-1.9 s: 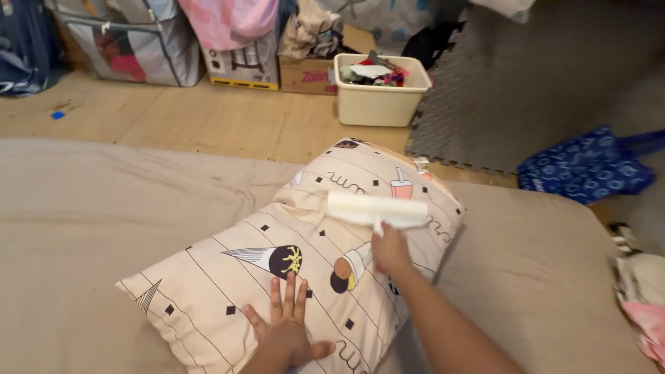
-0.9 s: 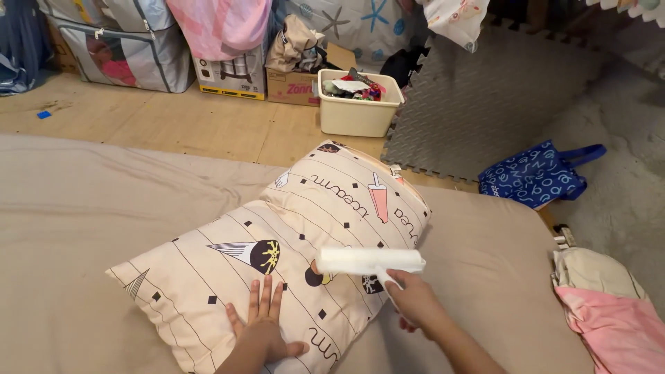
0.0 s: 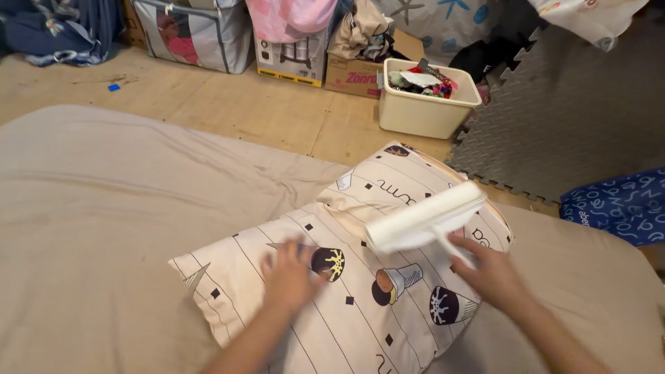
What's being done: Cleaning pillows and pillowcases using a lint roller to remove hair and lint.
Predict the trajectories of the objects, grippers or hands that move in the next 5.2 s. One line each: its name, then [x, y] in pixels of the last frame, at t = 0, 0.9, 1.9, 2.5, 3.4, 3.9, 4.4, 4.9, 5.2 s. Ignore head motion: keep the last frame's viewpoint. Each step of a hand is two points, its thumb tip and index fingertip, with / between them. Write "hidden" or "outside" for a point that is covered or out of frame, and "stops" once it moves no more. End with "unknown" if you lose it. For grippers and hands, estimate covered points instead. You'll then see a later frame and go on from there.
white lint roller: [428, 221] [349, 177] [446, 336] [443, 260] [410, 161] [427, 200] [402, 164] [429, 224] [421, 180]
left hand: [329, 278]/[312, 244] [312, 275]/[277, 230] [320, 288]/[277, 243] [377, 318]/[360, 249] [386, 272]/[361, 219] [356, 256]/[359, 227] [373, 278]/[350, 230] [377, 277]/[355, 222] [379, 278]/[358, 222]
right hand: [452, 262]/[451, 239] [362, 193]/[360, 180] outside/[480, 348] [449, 294]/[455, 276] [413, 173]/[416, 169] [439, 224]/[441, 208] [408, 179]/[411, 173] [443, 250]/[444, 239] [426, 194]/[430, 190]

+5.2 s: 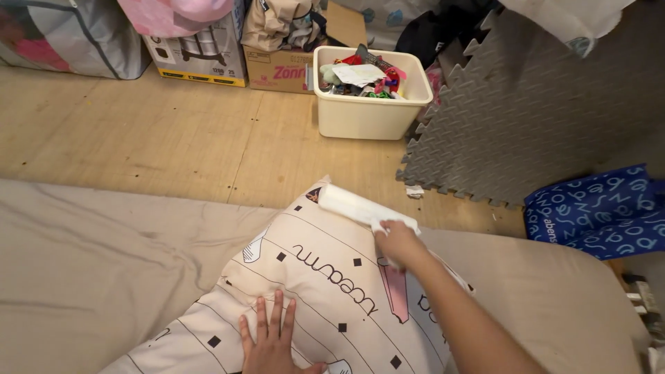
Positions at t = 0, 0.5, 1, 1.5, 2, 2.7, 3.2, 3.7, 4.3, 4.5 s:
white lint roller: [369, 213] [387, 258] [389, 350] [392, 311] outside [372, 249] [366, 221] [406, 369] outside [236, 373]
left hand: [324, 368]/[288, 298] [325, 371]/[289, 300] outside/[284, 304] outside/[279, 317] outside/[275, 351] outside outside/[282, 371] outside outside outside
right hand: [376, 233]/[381, 223] [400, 311]/[403, 280] outside/[408, 364] [404, 367]/[409, 329] outside [377, 276]/[384, 257] [376, 250]/[380, 231] outside outside outside/[270, 366]

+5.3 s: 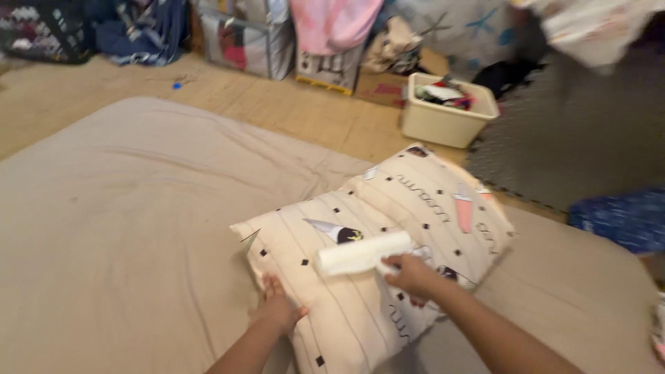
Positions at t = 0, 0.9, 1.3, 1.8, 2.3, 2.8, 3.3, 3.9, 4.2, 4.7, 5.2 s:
white lint roller: [366, 256] [439, 297] [405, 265] [370, 202] [348, 236] [567, 331] outside outside outside outside outside
cream pillow with ice cream print: [369, 247] [371, 249] [370, 235] [241, 208] [182, 286] stops
left hand: [307, 313]/[272, 275] [318, 287]/[282, 307] [309, 264]/[295, 270] [135, 157]/[131, 173] [38, 282]/[35, 284] [315, 234]/[311, 231] outside outside outside [643, 360]/[635, 357] [618, 336]/[572, 290]
right hand: [387, 280]/[383, 261] [454, 348]/[458, 331] [416, 312]/[426, 298] [380, 267]/[389, 245] [357, 297]/[371, 273] outside outside outside outside outside outside

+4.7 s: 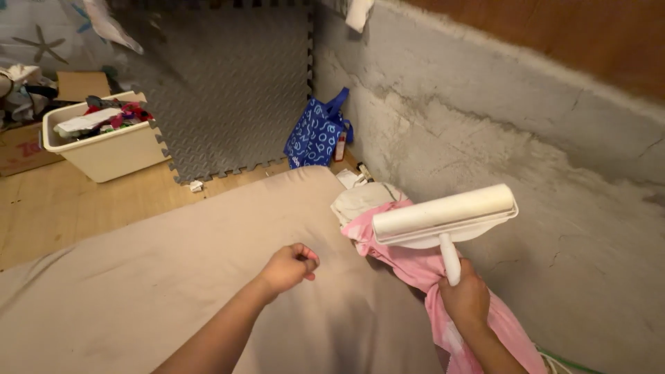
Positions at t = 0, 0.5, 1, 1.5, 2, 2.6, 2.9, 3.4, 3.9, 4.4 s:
white lint roller: [445, 219] [427, 106] [160, 276] [114, 346] [152, 343] [157, 350] [187, 345] [79, 293] [52, 227] [123, 39]
pillow in pink pillowcase: [442, 286] [425, 303] outside outside outside outside outside outside outside outside
left hand: [316, 261]/[314, 262] [239, 296]/[218, 269] outside outside outside outside outside outside outside outside
right hand: [444, 280]/[456, 266] [408, 223]/[427, 203] [221, 333]/[231, 312] outside outside outside outside outside outside/[136, 343] [211, 242]/[216, 212]

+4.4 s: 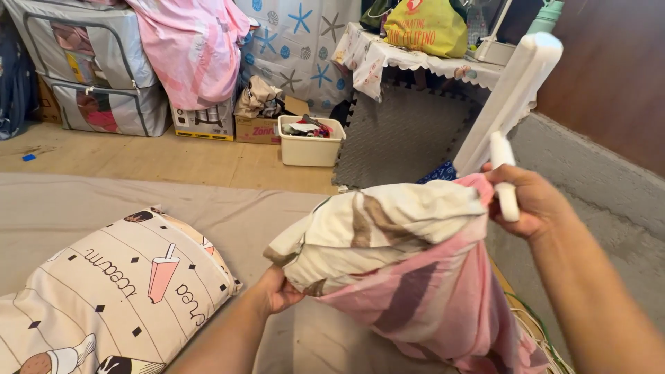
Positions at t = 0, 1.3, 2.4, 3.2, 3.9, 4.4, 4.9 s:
white lint roller: [507, 112] [449, 167] hidden [377, 184] [397, 194] [553, 51] [398, 158]
pillow in pink pillowcase: [416, 280] [358, 281] [316, 215] [292, 255] [301, 238] [362, 165] [352, 238]
left hand: [291, 255]/[306, 261] [288, 244]/[295, 250] [331, 81]/[340, 72] [252, 168]/[256, 163] [305, 190]/[277, 142] [330, 69]/[311, 34] [285, 195]/[294, 192]
right hand: [491, 172]/[488, 167] [435, 209]/[442, 207] [365, 237]/[348, 240] [361, 240]/[368, 235] [373, 221]/[374, 220] [461, 79]/[494, 72] [363, 217]/[372, 214]

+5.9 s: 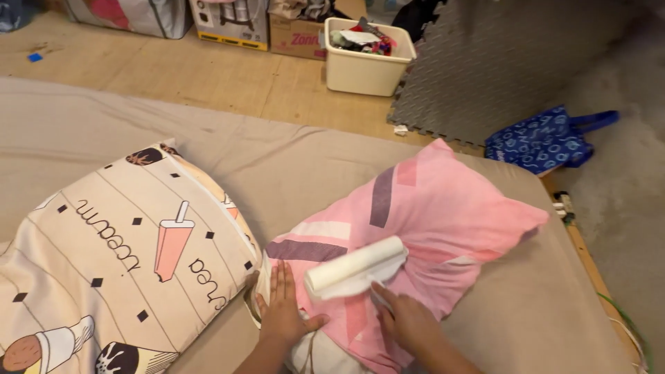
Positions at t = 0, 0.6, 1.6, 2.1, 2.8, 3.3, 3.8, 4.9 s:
white lint roller: [357, 270] [336, 217] [383, 363] [306, 264] [349, 331] [438, 326] [432, 249] [426, 293]
pillow in pink pillowcase: [395, 249] [395, 249] [395, 249] [396, 252] [395, 255] [386, 260] stops
left hand: [325, 322]/[285, 264] [326, 322]/[285, 262] [281, 302]/[289, 274] [246, 264]/[256, 256] [294, 265]/[296, 251] [364, 318]/[356, 274] [355, 328]/[348, 278] [387, 326]/[367, 262]
right hand: [381, 311]/[374, 283] [342, 243]/[339, 229] outside/[405, 373] [329, 298]/[319, 276] outside/[364, 343] outside/[451, 358] [416, 274]/[431, 258] [428, 318]/[433, 299]

